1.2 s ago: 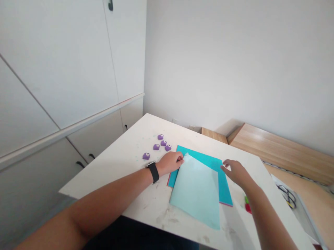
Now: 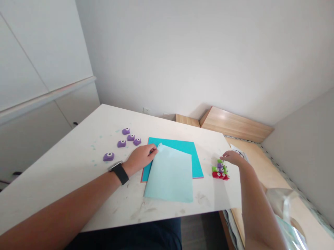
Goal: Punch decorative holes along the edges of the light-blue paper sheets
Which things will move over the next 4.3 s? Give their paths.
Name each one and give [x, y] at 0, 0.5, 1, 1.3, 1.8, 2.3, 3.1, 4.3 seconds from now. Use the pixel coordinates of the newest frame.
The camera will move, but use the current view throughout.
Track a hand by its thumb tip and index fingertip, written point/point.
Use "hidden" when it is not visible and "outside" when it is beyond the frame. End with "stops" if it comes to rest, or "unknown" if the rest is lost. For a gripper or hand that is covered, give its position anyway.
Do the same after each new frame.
light-blue paper sheet: [171, 174] [170, 175] [169, 178] [168, 180] [168, 184] [169, 186] [170, 185] [165, 180]
green craft hole punch: [220, 162] [220, 151] [161, 141] [157, 145] [156, 146] [154, 151] [155, 154] [157, 148]
left hand: [157, 151]/[157, 152] [158, 151]/[157, 153] [158, 152]/[157, 152] [158, 152]/[157, 151] [157, 150]/[159, 145] [155, 155]/[157, 148] [156, 159]/[158, 152] [160, 152]/[161, 145]
right hand: [222, 158]/[224, 158] [217, 152]/[219, 151] [161, 144]/[161, 141] [158, 149]/[158, 144] [158, 150]/[159, 145] [160, 152]/[160, 146] [162, 150]/[165, 152] [164, 145]/[165, 147]

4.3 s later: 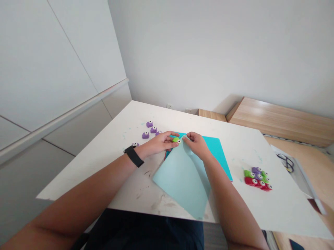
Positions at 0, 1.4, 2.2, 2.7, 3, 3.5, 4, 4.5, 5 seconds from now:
light-blue paper sheet: [185, 175] [188, 168] [188, 168] [192, 165] [194, 160] [194, 154] [194, 156] stops
left hand: [179, 145]/[181, 138] [182, 142]/[180, 140] [181, 142]/[179, 141] [182, 143]/[179, 138] [180, 143]/[178, 137] [173, 141]/[175, 137] [176, 139]/[178, 137] [179, 138]/[176, 139] [180, 141]/[176, 137]
right hand: [184, 138]/[186, 140] [186, 134]/[184, 134] [185, 136]/[183, 135] [184, 133]/[183, 133] [181, 134]/[181, 134] [187, 143]/[183, 137] [181, 139]/[181, 142] stops

